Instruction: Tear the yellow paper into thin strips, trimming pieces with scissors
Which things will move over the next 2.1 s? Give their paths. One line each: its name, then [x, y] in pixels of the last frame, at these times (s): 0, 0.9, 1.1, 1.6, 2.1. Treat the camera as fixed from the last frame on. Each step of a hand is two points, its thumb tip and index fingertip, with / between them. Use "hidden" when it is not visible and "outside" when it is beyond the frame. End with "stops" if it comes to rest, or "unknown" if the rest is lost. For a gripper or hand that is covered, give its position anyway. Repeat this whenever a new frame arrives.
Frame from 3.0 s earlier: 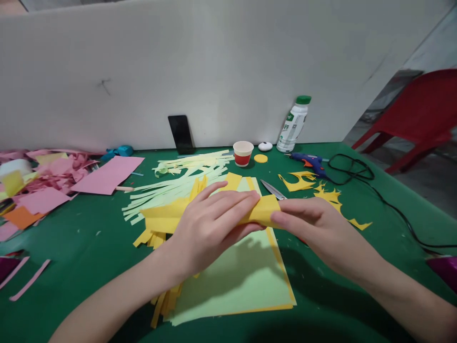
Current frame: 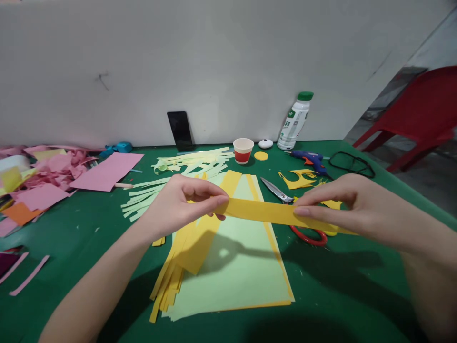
long creased yellow paper strip: [266, 212] [371, 241] [361, 242] [313, 214] hidden
left hand: [226, 200]/[230, 209] [259, 229]/[264, 228] [252, 227]/[258, 229] [220, 190]/[224, 195] [206, 174]/[208, 177]

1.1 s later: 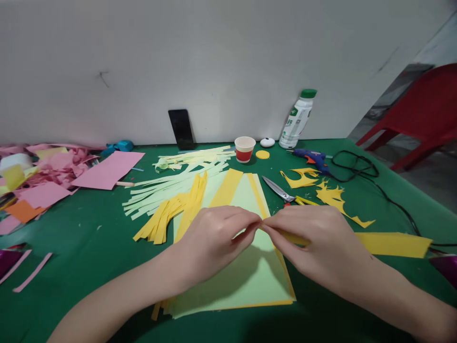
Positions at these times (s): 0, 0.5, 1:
long creased yellow paper strip: [368, 243] [318, 214] hidden
left hand: [254, 226]/[261, 229] [222, 189]/[226, 193] [208, 172]/[209, 176]
right hand: [269, 224]/[265, 241] [286, 203]/[282, 221] unknown

